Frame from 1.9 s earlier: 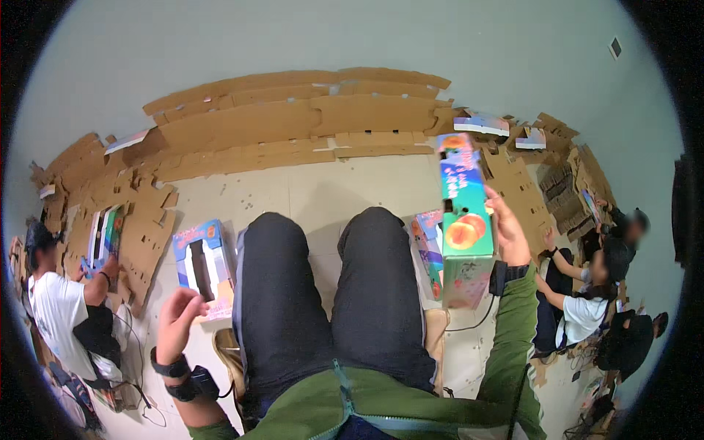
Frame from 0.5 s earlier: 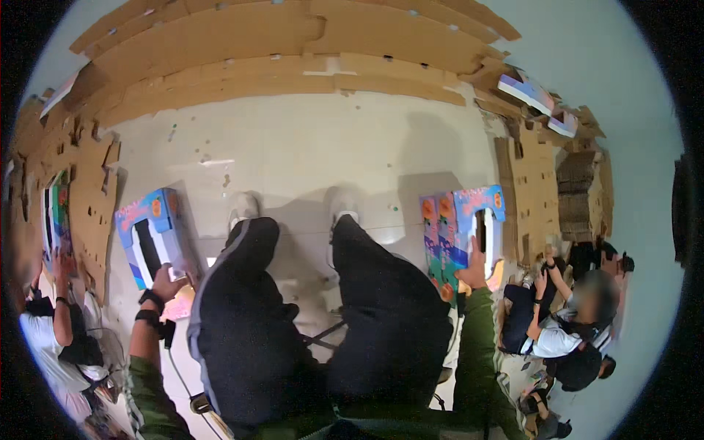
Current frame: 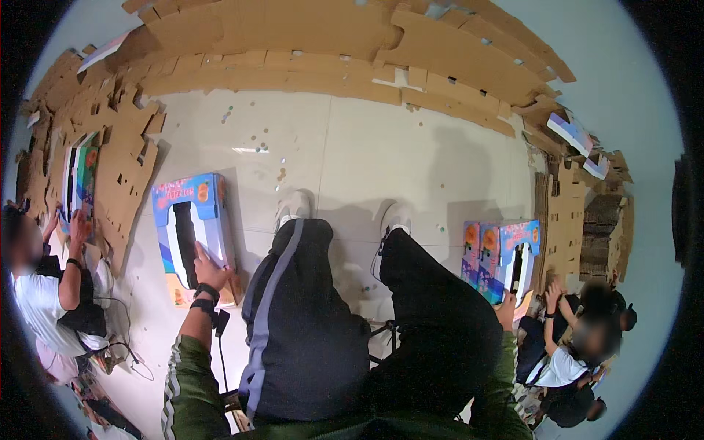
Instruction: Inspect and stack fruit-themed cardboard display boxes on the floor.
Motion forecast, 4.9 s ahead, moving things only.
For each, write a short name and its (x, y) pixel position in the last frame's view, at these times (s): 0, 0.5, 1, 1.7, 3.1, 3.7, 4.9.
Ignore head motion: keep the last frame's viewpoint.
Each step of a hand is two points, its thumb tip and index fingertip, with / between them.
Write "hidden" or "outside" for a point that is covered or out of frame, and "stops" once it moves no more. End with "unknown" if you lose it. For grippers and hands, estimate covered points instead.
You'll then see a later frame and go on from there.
colorful peach-print cardboard box: (517, 267) (518, 280) (536, 379) stops
colorful peach-print cardboard box: (192, 239) (187, 237) (252, 435) outside outside outside outside
left hand: (229, 271)/(193, 241) (212, 294)/(168, 240) outside outside outside (329, 437)/outside outside
right hand: (490, 307)/(507, 286) (488, 312)/(498, 300) (510, 343)/(520, 334) outside outside (462, 416)/(495, 428) outside

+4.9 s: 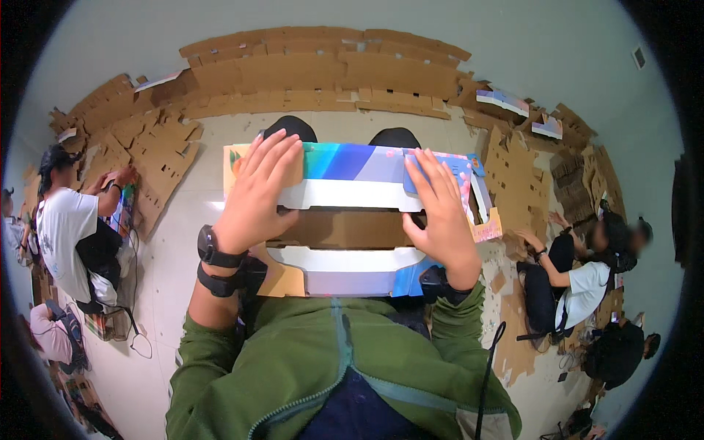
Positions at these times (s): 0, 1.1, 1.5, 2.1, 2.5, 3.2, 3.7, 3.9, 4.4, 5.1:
colorful peach-print cardboard box: (347, 222) (320, 216) (329, 277) (340, 213) (336, 185) stops
left hand: (291, 208)/(303, 149) (218, 320)/(158, 214) (180, 338)/(138, 205) (178, 180)/(186, 148) (256, 216)/(243, 196) (260, 216)/(229, 186) (287, 240)/(245, 188) (285, 236)/(246, 187) (300, 261)/(284, 197) (298, 259)/(289, 200)
right hand: (411, 215)/(410, 164) (484, 311)/(543, 230) (503, 319)/(522, 224) (498, 206)/(501, 169) (429, 212)/(444, 198) (425, 220)/(450, 197) (418, 240)/(444, 201) (400, 251)/(440, 206) (383, 263)/(394, 208) (375, 263)/(385, 212)

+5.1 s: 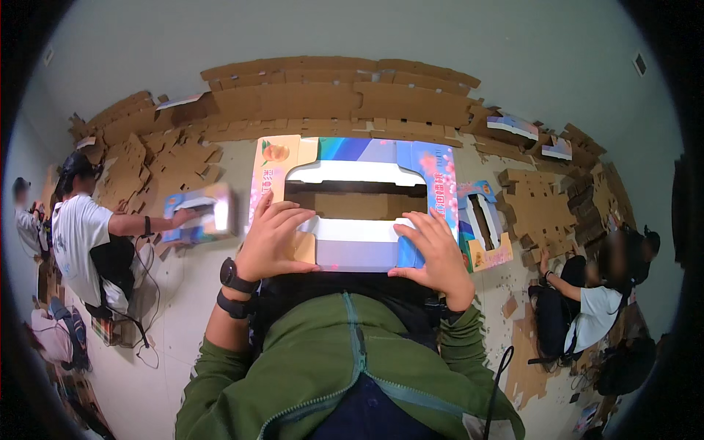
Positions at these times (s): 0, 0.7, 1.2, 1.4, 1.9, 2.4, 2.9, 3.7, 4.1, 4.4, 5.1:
colorful peach-print cardboard box: (355, 205) (354, 203) (409, 170) (404, 170) (403, 206) (431, 206) (457, 184) (504, 222) (509, 226) (502, 217) (495, 221)
colorful peach-print cardboard box: (199, 214) (199, 214) (199, 214) (199, 214) (199, 214) (199, 214) (199, 214) (199, 214) (269, 175) (268, 168) (257, 99)
left hand: (316, 270)/(310, 215) (316, 269)/(306, 231) (256, 218)/(241, 198) (252, 209)/(238, 189) (331, 221)/(308, 182) (378, 308)/(370, 299) (298, 242)/(291, 238) (257, 250)/(245, 242) (278, 269)/(261, 247) (279, 264)/(256, 241) (235, 201)/(227, 140)
right hand: (389, 275)/(398, 227) (391, 266)/(403, 225) (424, 234)/(451, 194) (428, 248)/(437, 191) (449, 249)/(423, 198) (406, 262)/(428, 207) (450, 229)/(464, 174) (490, 251)/(497, 226) (495, 251)/(499, 230) (481, 231)/(487, 209) (486, 198)/(486, 176)

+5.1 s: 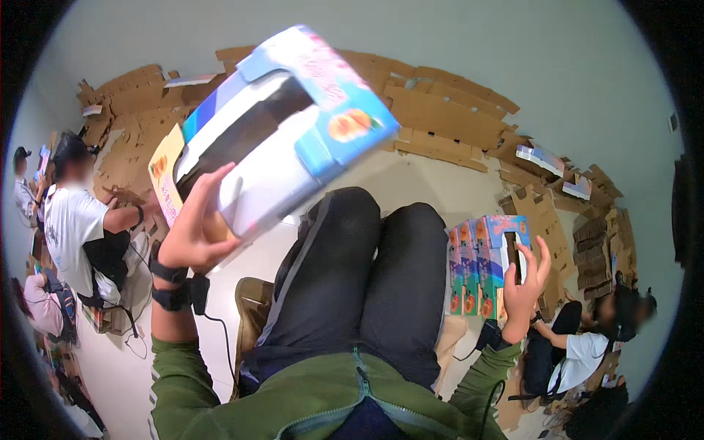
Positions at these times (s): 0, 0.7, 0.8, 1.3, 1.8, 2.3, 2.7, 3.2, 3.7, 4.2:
colorful peach-print cardboard box: (269, 137) (385, 332) (386, 328) (380, 311) (378, 283) (369, 319) (374, 326) stops
left hand: (237, 247)/(230, 168) (319, 365)/(348, 307) (319, 363)/(349, 311) (327, 345)/(346, 295) (344, 268)/(339, 180) (328, 285)/(336, 224) (327, 282)/(337, 229) (322, 286)/(338, 234) (325, 287)/(337, 233) (328, 285)/(337, 232)
right hand: (515, 269)/(522, 246) (393, 386)/(411, 335) (393, 384)/(410, 334) (396, 360)/(411, 308) (420, 274)/(452, 206) (428, 291)/(438, 245) (425, 295)/(444, 253) stops

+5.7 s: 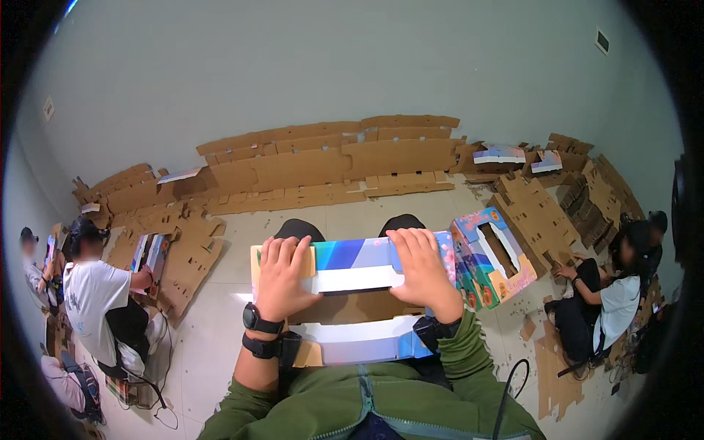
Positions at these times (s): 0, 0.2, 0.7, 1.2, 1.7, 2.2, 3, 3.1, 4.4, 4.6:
left hand: (317, 289)/(308, 240) (317, 290)/(308, 240) (315, 290)/(308, 239) (315, 291)/(308, 239) (315, 291)/(308, 240) (311, 290)/(307, 238) (314, 297)/(305, 249) (314, 298)/(304, 251) (318, 316)/(326, 276) (320, 318)/(329, 277)
right hand: (395, 281)/(390, 234) (395, 281)/(391, 234) (395, 281)/(392, 234) (395, 280)/(390, 234) (394, 282)/(392, 234) (397, 280)/(394, 235) (401, 288)/(394, 239) (399, 289)/(395, 240) (380, 317)/(382, 271) (379, 319)/(383, 274)

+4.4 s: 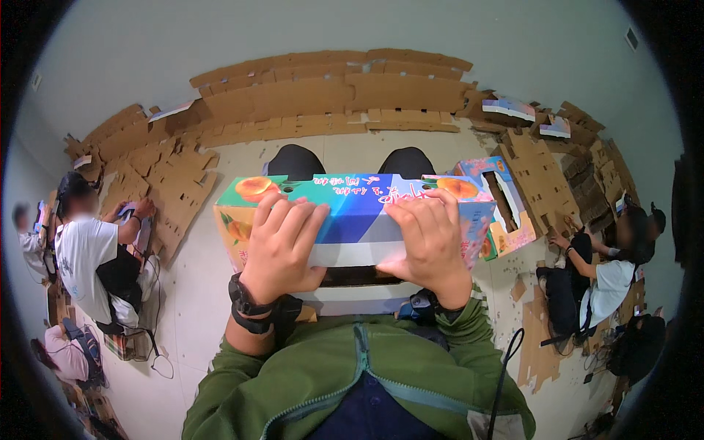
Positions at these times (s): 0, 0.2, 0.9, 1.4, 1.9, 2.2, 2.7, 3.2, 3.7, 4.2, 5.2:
colorful peach-print cardboard box: (355, 242) (356, 243) (356, 246) (356, 243) (353, 227) (352, 212) (352, 196) (351, 194) (352, 197) (353, 197) (368, 172)
left hand: (312, 255)/(324, 208) (315, 257)/(327, 210) (317, 257)/(341, 211) (318, 248)/(337, 197) (317, 310)/(309, 244) (324, 282)/(309, 221) (336, 262)/(311, 196) (339, 261)/(313, 204) (340, 261)/(313, 208) (342, 262)/(314, 210) (306, 246)/(306, 205)
right hand: (381, 260)/(389, 207) (379, 261)/(390, 211) (384, 265)/(392, 210) (381, 252)/(387, 193) (398, 302)/(389, 249) (387, 285)/(399, 218) (369, 264)/(392, 200) (368, 264)/(388, 208) (370, 266)/(388, 211) (371, 267)/(387, 212) (379, 238)/(408, 191)

